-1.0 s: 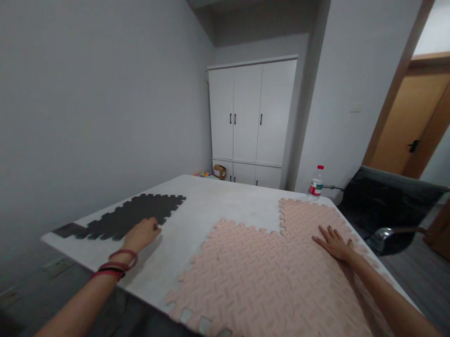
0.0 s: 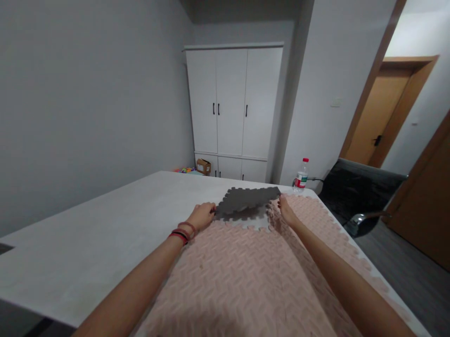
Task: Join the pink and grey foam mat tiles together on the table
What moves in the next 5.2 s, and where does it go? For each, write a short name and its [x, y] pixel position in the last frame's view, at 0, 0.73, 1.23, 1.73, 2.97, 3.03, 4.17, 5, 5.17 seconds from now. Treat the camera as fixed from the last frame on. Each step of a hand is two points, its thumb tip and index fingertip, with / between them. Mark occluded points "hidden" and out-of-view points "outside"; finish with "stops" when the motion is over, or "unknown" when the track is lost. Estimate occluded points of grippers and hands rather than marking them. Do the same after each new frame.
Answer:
grey foam mat tile: [246, 199] [241, 206] [243, 206] [242, 205] [240, 206] [241, 208] [241, 209] [237, 213] [237, 213]
left hand: [216, 212]/[214, 209] [211, 215]/[209, 213] [219, 214]/[218, 206] [234, 218]/[228, 205] [233, 220]/[228, 206] [233, 220]/[228, 206] [242, 236]/[240, 222] outside/[266, 312] outside/[266, 311]
right hand: [283, 196]/[277, 193] [265, 220]/[268, 216] [263, 218]/[267, 207] [262, 218]/[267, 208] unknown

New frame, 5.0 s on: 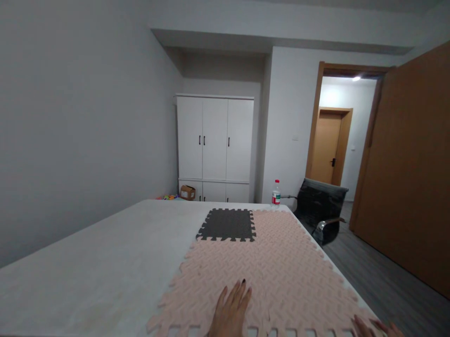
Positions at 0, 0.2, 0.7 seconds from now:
pink foam mat tile: [299, 279] [299, 279] [229, 215]
pink foam mat tile: [276, 225] [276, 225] [244, 217]
left hand: [248, 330]/[251, 291] [243, 312]/[252, 291] [248, 313]/[252, 292]

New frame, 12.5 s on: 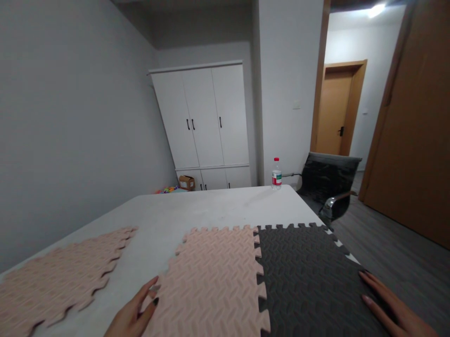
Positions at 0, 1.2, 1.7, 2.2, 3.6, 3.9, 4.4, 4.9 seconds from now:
grey foam mat tile: [309, 276] [303, 262] [290, 259] stops
pink foam mat tile: [63, 273] [63, 273] [63, 273] [63, 273] [183, 195] [276, 206] stops
left hand: [156, 300]/[158, 280] [267, 314]/[262, 286] unknown
right hand: [370, 304]/[364, 277] [244, 244]/[248, 231] [241, 255]/[249, 239] [242, 266]/[247, 244] [258, 233]/[257, 225] [314, 200]/[308, 204] [313, 214]/[318, 221] [311, 216]/[315, 220]

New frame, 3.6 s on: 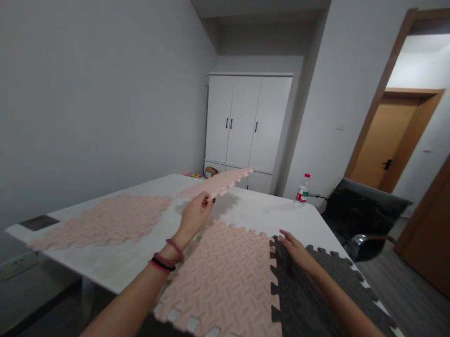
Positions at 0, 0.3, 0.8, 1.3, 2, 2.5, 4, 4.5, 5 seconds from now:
pink foam mat tile: [218, 183] [301, 220] [301, 224] [300, 223] stops
pink foam mat tile: [112, 220] [112, 220] [112, 220] [112, 220] [112, 220] [112, 220] hidden hidden [204, 174]
left hand: [212, 201]/[212, 202] [275, 226]/[272, 222] [281, 232]/[277, 226] [283, 233]/[279, 225] [283, 233]/[280, 227] [285, 235]/[292, 230] unknown
right hand: [282, 238]/[281, 231] [347, 227]/[338, 229] [341, 242]/[345, 251] [339, 243]/[342, 249] [290, 229]/[292, 222] [308, 230]/[309, 223] unknown

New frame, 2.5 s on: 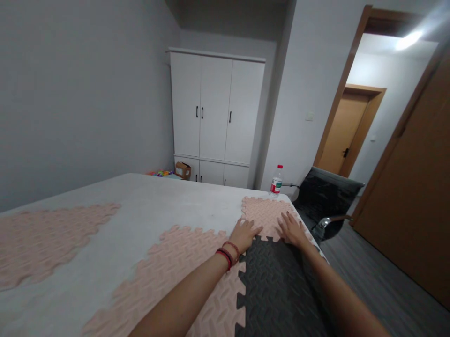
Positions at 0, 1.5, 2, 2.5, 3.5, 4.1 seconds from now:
pink foam mat tile: [46, 239] hidden hidden [164, 174] [217, 215] [215, 213]

